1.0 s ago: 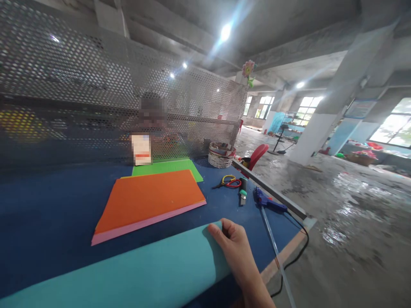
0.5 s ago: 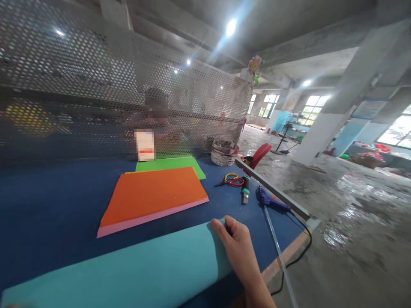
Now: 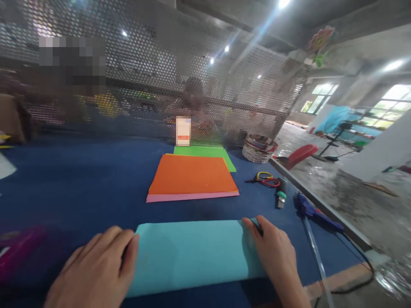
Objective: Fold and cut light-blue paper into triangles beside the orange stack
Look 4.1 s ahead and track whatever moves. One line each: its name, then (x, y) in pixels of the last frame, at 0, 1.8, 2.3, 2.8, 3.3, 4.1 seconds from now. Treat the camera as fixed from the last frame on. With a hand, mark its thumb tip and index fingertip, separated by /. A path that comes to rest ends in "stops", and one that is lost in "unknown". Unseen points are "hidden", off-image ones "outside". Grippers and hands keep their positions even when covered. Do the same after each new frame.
right hand: (250, 220)/(257, 237) (252, 230)/(259, 224) (255, 231)/(257, 225) (252, 234)/(257, 227) (251, 229)/(255, 225) (206, 272)/(205, 233)

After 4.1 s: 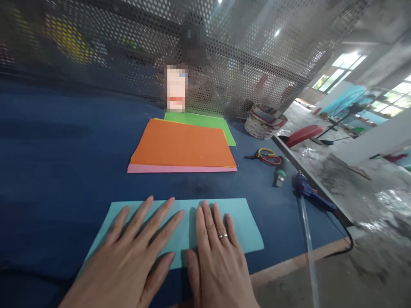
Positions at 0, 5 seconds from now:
light-blue paper sheet: (179, 231) (154, 218)
left hand: (168, 255)/(182, 218) (160, 268)/(170, 228)
right hand: (193, 247)/(195, 210) (280, 175)/(278, 167)

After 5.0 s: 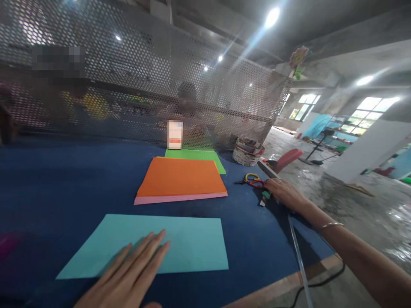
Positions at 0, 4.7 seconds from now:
black and green utility knife: (266, 194) outside
right hand: (264, 195)/(262, 187) outside

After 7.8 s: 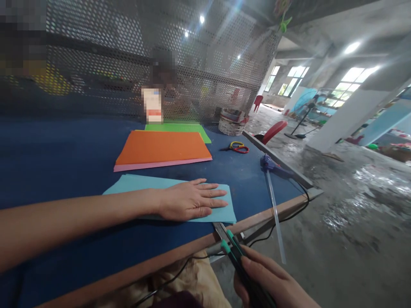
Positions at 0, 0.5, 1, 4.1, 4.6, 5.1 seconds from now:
light-blue paper sheet: (170, 195) (170, 196) (174, 203) (164, 216) stops
left hand: (214, 213)/(229, 206) (212, 214)/(229, 205) (202, 200)/(211, 172) (203, 216)/(222, 210) stops

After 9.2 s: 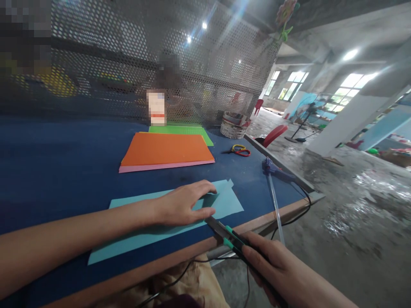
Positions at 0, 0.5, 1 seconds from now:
right hand: (241, 245)/(232, 247) (241, 256)/(237, 263) (237, 251)/(232, 262)

